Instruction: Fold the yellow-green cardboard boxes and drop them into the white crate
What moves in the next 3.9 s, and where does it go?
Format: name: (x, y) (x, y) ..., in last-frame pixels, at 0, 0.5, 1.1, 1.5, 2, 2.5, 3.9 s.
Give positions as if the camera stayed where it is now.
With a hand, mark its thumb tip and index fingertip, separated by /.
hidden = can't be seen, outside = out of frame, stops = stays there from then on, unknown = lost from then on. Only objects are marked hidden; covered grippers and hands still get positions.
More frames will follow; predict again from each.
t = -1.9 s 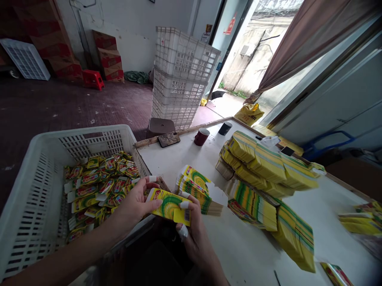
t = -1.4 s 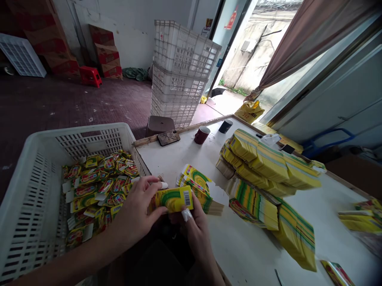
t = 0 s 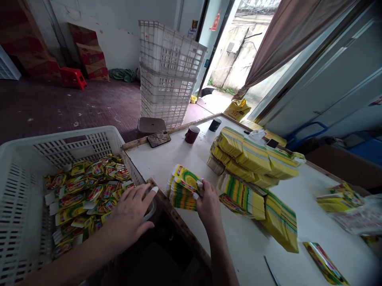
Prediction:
yellow-green cardboard box: (189, 180) (133, 204) (152, 212) (158, 218) stops
left hand: (148, 216)/(155, 193) (135, 190)/(151, 199) (157, 202)/(158, 206) (162, 257)/(162, 199) (164, 228)/(165, 200) (153, 221)/(160, 212) (153, 226)/(166, 209)
right hand: (198, 192)/(199, 179) (126, 248)/(147, 208) (162, 217)/(164, 220) (165, 230)/(154, 232) (176, 207)/(168, 205) (162, 216)/(159, 206) unknown

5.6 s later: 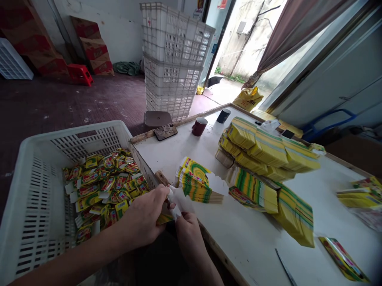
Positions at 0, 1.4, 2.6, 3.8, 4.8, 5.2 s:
yellow-green cardboard box: (198, 171) (198, 171) (198, 171) (150, 198) (164, 196) (166, 197)
left hand: (162, 216)/(170, 198) (163, 222)/(170, 199) (161, 220)/(169, 197) (140, 185)/(165, 181) (172, 198)/(168, 189) (166, 193)/(171, 188)

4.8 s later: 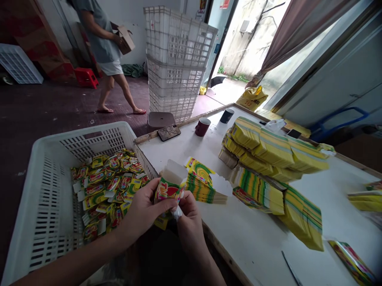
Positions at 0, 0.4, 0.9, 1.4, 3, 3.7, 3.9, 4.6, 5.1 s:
yellow-green cardboard box: (168, 195) (170, 196) (170, 199) (173, 197) (173, 204) (167, 207) (169, 202) (173, 204) (170, 209)
left hand: (175, 197)/(172, 189) (170, 192)/(175, 188) (169, 189)/(168, 201) (169, 192)/(170, 193) (172, 213)/(174, 187) (165, 214)/(171, 188) (165, 208)/(170, 189) (164, 211)/(175, 193) (171, 220)/(177, 198)
right hand: (173, 204)/(176, 202) (177, 201)/(178, 202) (178, 207)/(179, 210) (181, 204)/(182, 208) unknown

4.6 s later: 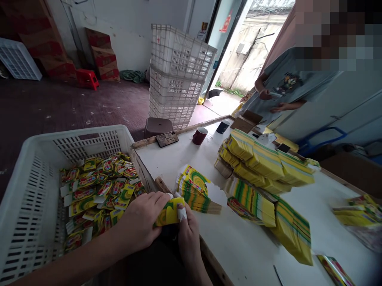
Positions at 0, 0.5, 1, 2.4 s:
left hand: (159, 219)/(172, 201) (166, 229)/(173, 206) (167, 228)/(170, 205) unknown
right hand: (180, 205)/(172, 196) (179, 229)/(169, 219) (168, 228)/(163, 214) (207, 197)/(205, 180)

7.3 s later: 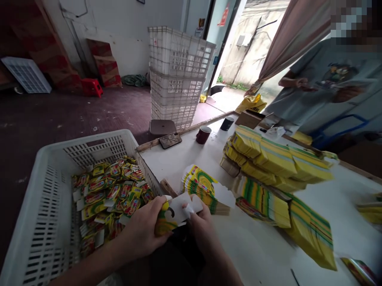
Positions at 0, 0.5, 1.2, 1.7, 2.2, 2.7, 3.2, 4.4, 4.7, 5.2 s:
yellow-green cardboard box: (168, 217) (163, 210) (163, 212) (165, 217) (176, 211) (179, 217) (168, 215) hidden hidden hidden
yellow-green cardboard box: (205, 180) (205, 180) (205, 180) (205, 180) (205, 180) (205, 180) (205, 180) (140, 207) (159, 202) (177, 204)
left hand: (168, 228)/(169, 200) (169, 222)/(164, 195) (160, 222)/(163, 198) (161, 227)/(166, 206) (171, 223)/(175, 201) (172, 225)/(180, 205) (161, 225)/(169, 202) (137, 190)/(151, 196) (151, 197)/(156, 193) (164, 209)/(166, 188)
right hand: (185, 202)/(184, 203) (184, 208)/(168, 199) (171, 219)/(165, 199) (171, 227)/(165, 218) (183, 215)/(185, 195) (189, 212)/(184, 197) (166, 217)/(177, 192) (143, 243)/(157, 204) (160, 219)/(162, 203) (187, 211)/(181, 205)

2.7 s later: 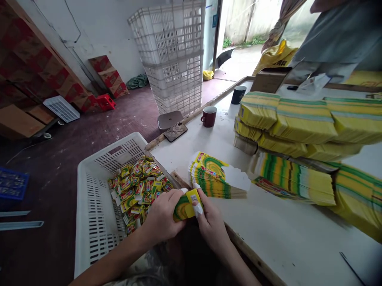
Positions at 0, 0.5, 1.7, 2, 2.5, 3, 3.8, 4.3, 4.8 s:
yellow-green cardboard box: (187, 206) (175, 205) hidden hidden hidden hidden hidden hidden hidden
yellow-green cardboard box: (213, 166) (213, 166) (146, 202) (165, 195) (183, 194) (174, 198) (176, 213) (172, 212) (175, 207)
left hand: (182, 213)/(186, 194) (171, 214)/(174, 194) (135, 188)/(153, 191) (151, 192)/(159, 187) (163, 202)/(166, 182) (152, 203)/(160, 180) (177, 224)/(177, 198) (172, 222)/(173, 198) (175, 219)/(172, 199)
right hand: (195, 201)/(191, 186) (173, 208)/(181, 183) (150, 232)/(160, 197) (162, 211)/(165, 196) (187, 201)/(183, 196) (180, 209)/(174, 205) (173, 204)/(171, 189) (171, 216)/(168, 191) (180, 216)/(176, 210)

